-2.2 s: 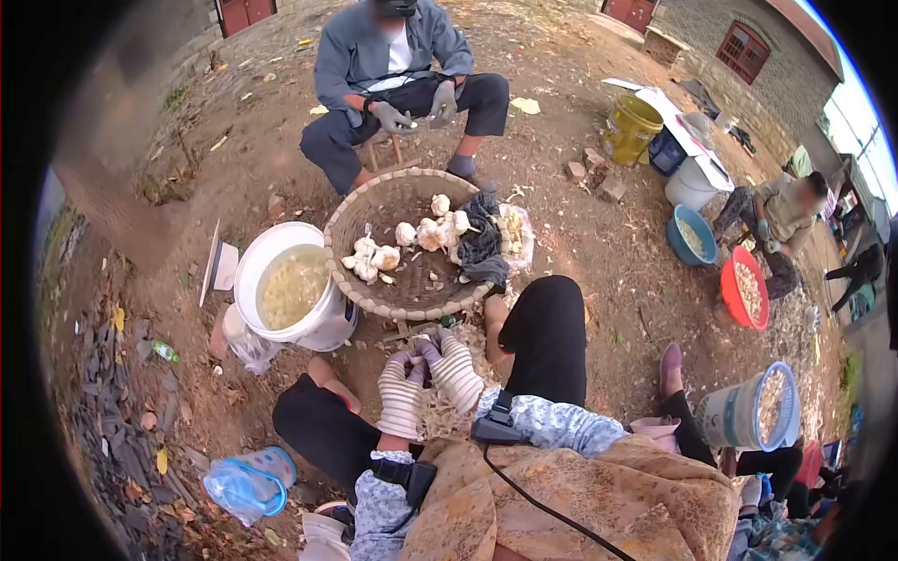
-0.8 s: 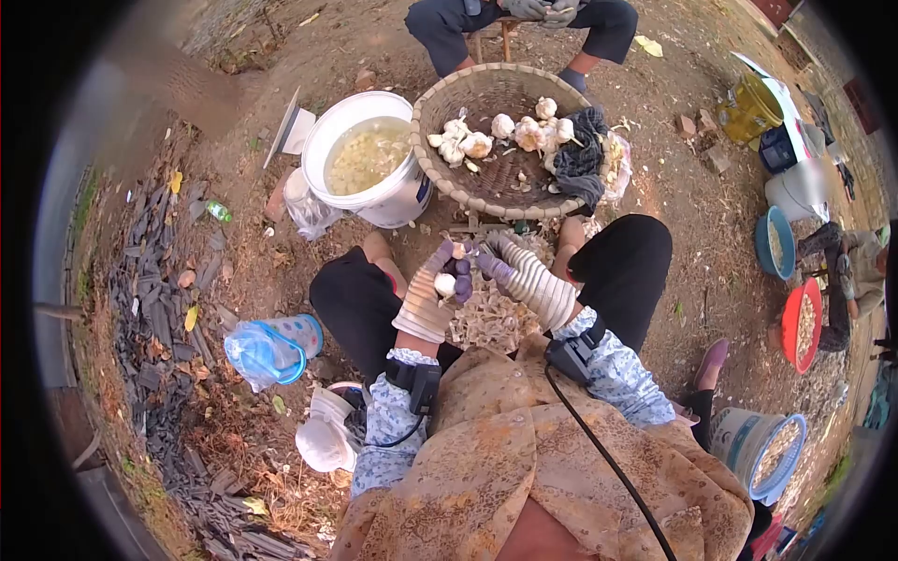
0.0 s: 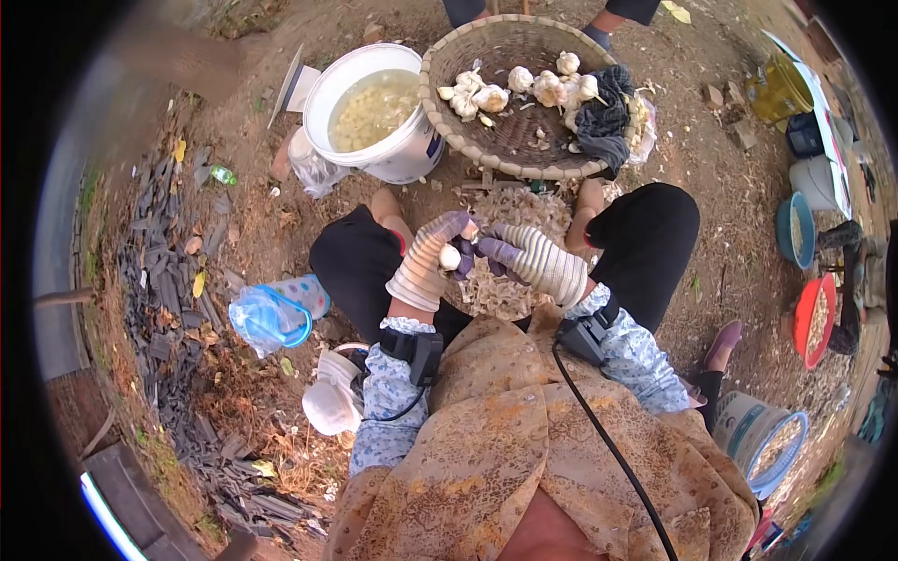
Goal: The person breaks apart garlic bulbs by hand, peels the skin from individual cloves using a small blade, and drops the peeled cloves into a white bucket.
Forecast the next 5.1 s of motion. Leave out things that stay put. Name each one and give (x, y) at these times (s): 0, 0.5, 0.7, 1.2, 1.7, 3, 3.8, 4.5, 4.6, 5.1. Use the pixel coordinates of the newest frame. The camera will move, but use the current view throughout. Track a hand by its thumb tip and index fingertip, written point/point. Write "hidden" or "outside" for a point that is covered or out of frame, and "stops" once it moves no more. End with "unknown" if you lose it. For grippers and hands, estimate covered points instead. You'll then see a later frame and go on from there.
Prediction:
small metal blade: (477, 240) (479, 238) (480, 237) (482, 235) (497, 210) (514, 203) (523, 186) (525, 193) (530, 192) (541, 194)
garlic clove: (470, 230) (466, 233) (465, 234) (471, 232) (456, 227) (453, 213) hidden hidden hidden hidden
small cluster of garlic cloves: hidden hidden hidden hidden hidden hidden (488, 203) (495, 218) (495, 217) (452, 216)
left hand: (459, 218)/(471, 229) (475, 228)/(486, 227) (448, 219)/(474, 227) (467, 239)/(472, 218) (464, 239)/(464, 215) (438, 204)/(463, 207) (470, 185)/(488, 177) (491, 221)/(493, 202) (491, 219)/(492, 200) (434, 212)/(452, 196)
right hand: (484, 245)/(483, 259) (484, 239)/(482, 256) (486, 245)/(485, 266) (485, 245)/(487, 248) (498, 218)/(495, 234) (506, 222)/(498, 227) (504, 207)/(496, 198) (503, 212)/(503, 219) (508, 213)/(505, 219) (527, 209)/(514, 206)

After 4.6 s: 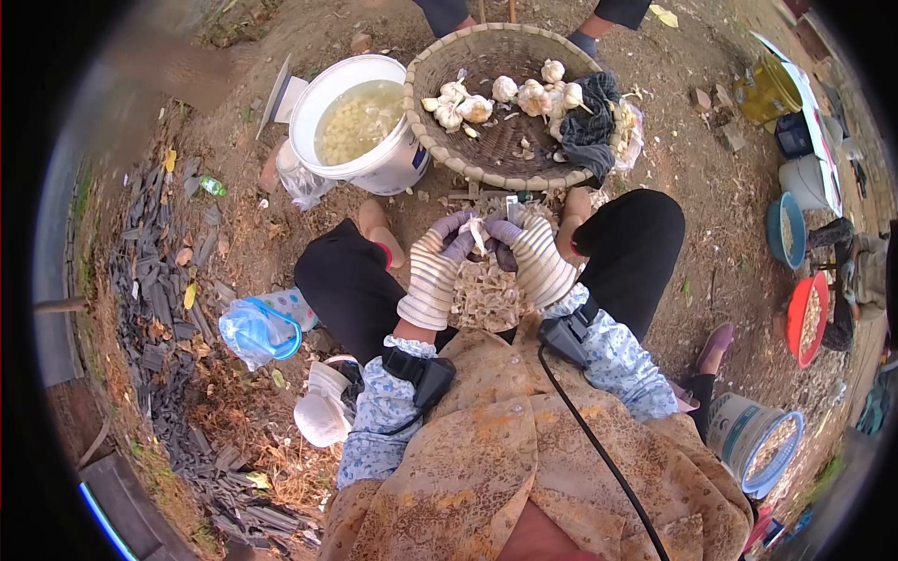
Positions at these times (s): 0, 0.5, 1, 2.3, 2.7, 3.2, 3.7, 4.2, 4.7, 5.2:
small metal blade: (512, 206) (523, 208) (512, 208) (469, 244) (464, 247) (464, 250) (460, 255) (463, 246) (463, 247) (469, 231)
small cluster of garlic cloves: (477, 231) (433, 232) (481, 260) hidden (447, 275) (434, 280) (439, 280) (443, 280) (447, 279) (451, 279)
left hand: (473, 234)/(474, 215) (416, 229)/(433, 212) (472, 227)/(488, 217) (450, 239)/(455, 231) (447, 238)/(452, 236) (442, 243)/(460, 247) (444, 242)/(462, 247) (448, 252)/(453, 237) (454, 257)/(457, 248) (450, 244)/(458, 233)
right hand: (490, 228)/(487, 234) (508, 224)/(496, 221) (487, 222)/(486, 220) (469, 256)/(468, 254) (467, 258)/(466, 261) (469, 262)/(466, 255) (466, 263)/(461, 253) (466, 258)/(468, 259) (468, 255)/(471, 269) (462, 248)/(462, 256)

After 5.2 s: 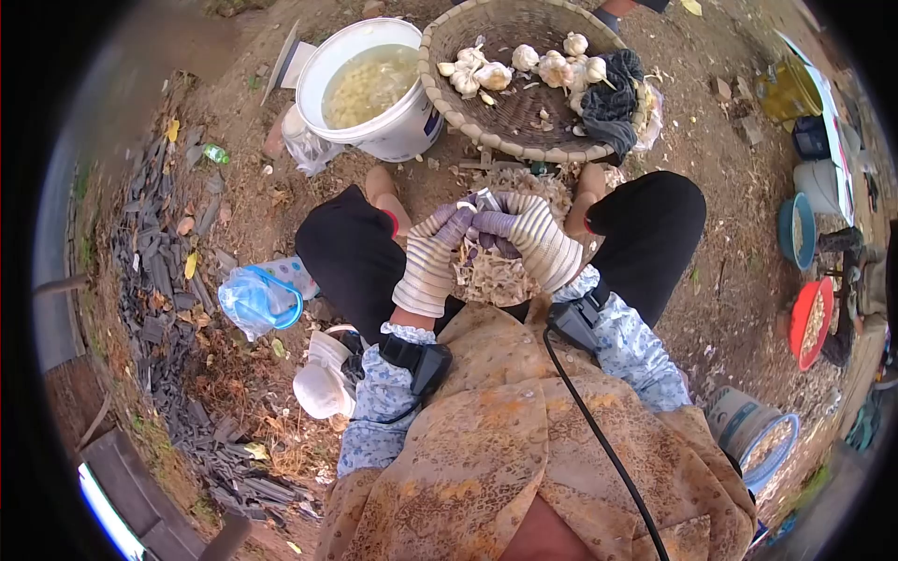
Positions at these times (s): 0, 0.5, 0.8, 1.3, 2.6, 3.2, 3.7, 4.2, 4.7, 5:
small metal blade: (487, 199) (491, 206) (512, 193) (518, 177) (530, 189) (513, 191) (499, 202) (485, 217) (478, 217) (474, 216)
small cluster of garlic cloves: (464, 250) (467, 253) (354, 157) (485, 189) (503, 212) (486, 214) (469, 216) (465, 228) hidden hidden
garlic clove: (466, 206) (391, 125) (353, 86) hidden hidden hidden hidden hidden hidden hidden
left hand: (465, 212)/(474, 201) (473, 214)/(482, 211) (345, 124)/(343, 114) (468, 166)/(483, 157) (508, 213)/(500, 203) (488, 199)/(493, 201) (456, 192)/(469, 201) (465, 205)/(471, 215) (473, 200)/(474, 197) (466, 194)/(464, 193)
right hand: (478, 217)/(478, 226) (488, 225)/(485, 225) (510, 212)/(510, 204) (501, 193)/(490, 191) (511, 190)/(507, 194) (498, 206)/(495, 214) (478, 225)/(489, 232) (474, 232)/(481, 230) (482, 219)/(489, 211) (471, 232)/(479, 218)

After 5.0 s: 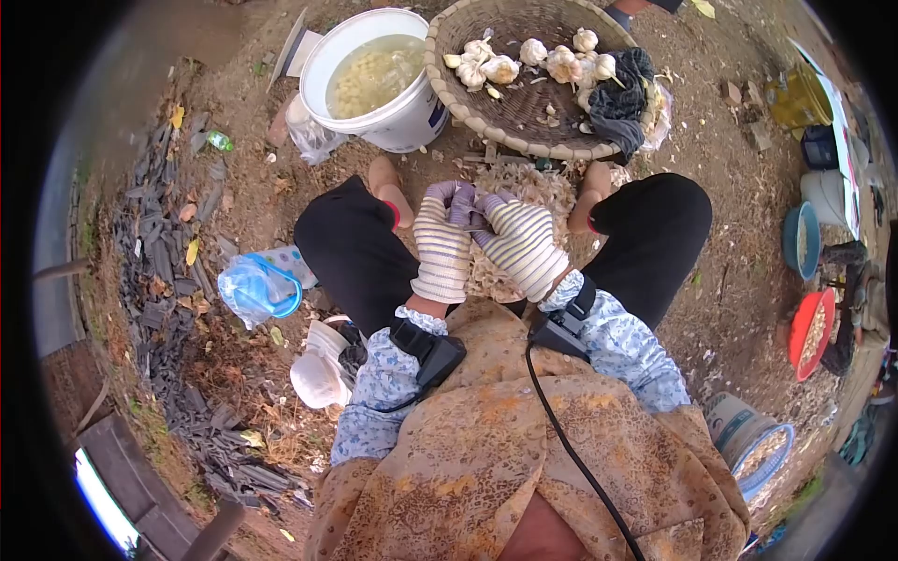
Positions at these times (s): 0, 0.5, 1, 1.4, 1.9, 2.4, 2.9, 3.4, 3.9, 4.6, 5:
small metal blade: (475, 211) (468, 211) (469, 215) (468, 212) (472, 212) (487, 195) (492, 193) (494, 197) (531, 181) (506, 163) (507, 173)
garlic clove: hidden hidden hidden hidden hidden hidden hidden hidden (498, 195) (491, 158) (472, 180)
left hand: (467, 189)/(465, 187) (446, 192)/(458, 189) (459, 200)/(475, 197) (444, 194)/(470, 199) (452, 217)/(462, 194) (475, 218)/(475, 193) (457, 209)/(469, 205) (470, 214)/(475, 209) (453, 221)/(464, 205) (474, 160)/(484, 135) (473, 186)/(478, 179)
right hand: (471, 227)/(480, 214) (477, 219)/(476, 212) (471, 228)/(466, 228) (473, 227)/(466, 234) (471, 226)/(480, 220) (477, 208)/(471, 215) (481, 212)/(481, 212) (485, 216)/(488, 215) (533, 192)/(522, 194) (480, 184)/(476, 174) (490, 194)/(489, 193)

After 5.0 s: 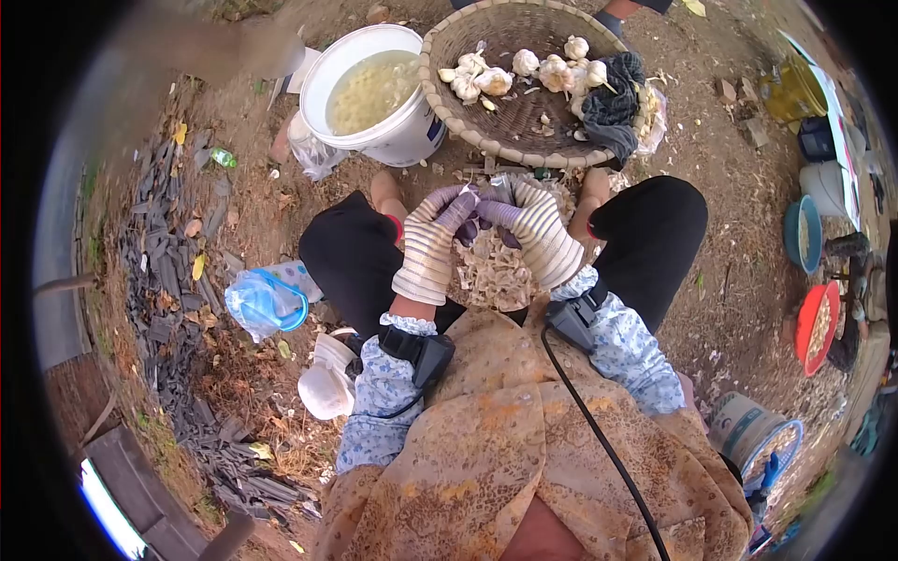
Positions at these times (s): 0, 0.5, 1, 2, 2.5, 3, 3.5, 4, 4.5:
small metal blade: (500, 184) (471, 208) (473, 220) (475, 218) (482, 203) (492, 198) (505, 187) (497, 190) hidden
garlic clove: (467, 192) (460, 211) (461, 222) (466, 221) (461, 221) (468, 214) (475, 202) hidden hidden
left hand: (468, 198)/(472, 191) (449, 198)/(457, 202) (448, 210)/(463, 215) (453, 226)/(467, 202) (471, 230)/(473, 211) (459, 205)/(474, 200) (453, 194)/(475, 195) (488, 197)/(492, 180) (462, 181)/(469, 186)
right hand: (484, 205)/(484, 204) (465, 225)/(469, 220) (476, 233)/(473, 228) (477, 232)/(483, 226) (481, 211)/(477, 222) (484, 216)/(479, 220) (501, 199)/(496, 208) (490, 218)/(488, 218) (546, 67)/(551, 47)

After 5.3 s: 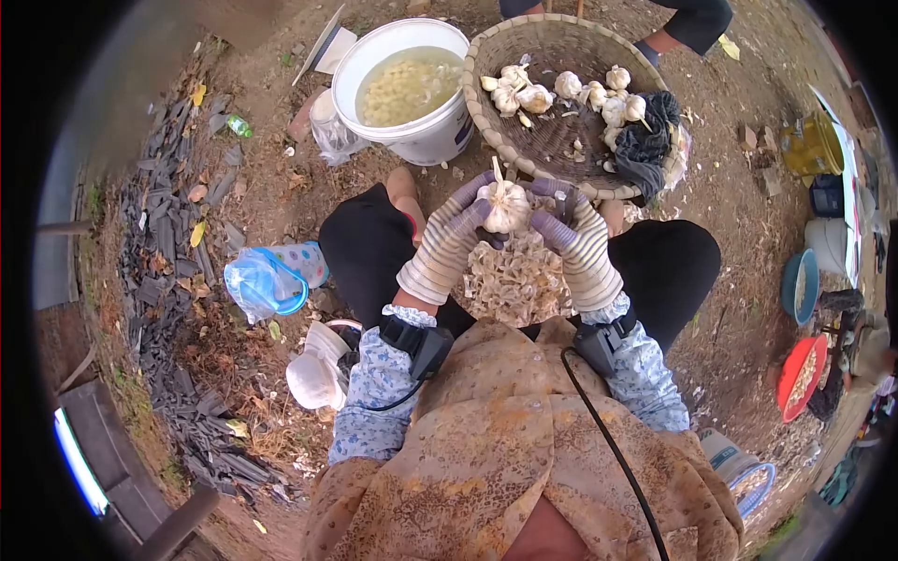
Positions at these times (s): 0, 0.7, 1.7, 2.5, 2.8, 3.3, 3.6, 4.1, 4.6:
whole garlic bulb with stem: (502, 206) (531, 239) (527, 244) (517, 266) (522, 251) (528, 238) (530, 243) (536, 254) (526, 266)
left hand: (485, 203)/(497, 183) (493, 217)/(501, 212) (507, 252)/(509, 236) (459, 210)/(458, 212) (496, 237)/(509, 231) (515, 245)/(511, 221) (507, 248)/(507, 230) (511, 259)/(528, 243) (492, 227)/(498, 225)
right hand: (534, 218)/(538, 186) (549, 252)/(539, 233) (516, 265)/(527, 228) (521, 297)/(520, 241) (515, 275)/(529, 217) (524, 270)/(533, 226) (519, 270)/(536, 223) (531, 275)/(533, 262) (537, 295)/(522, 265)

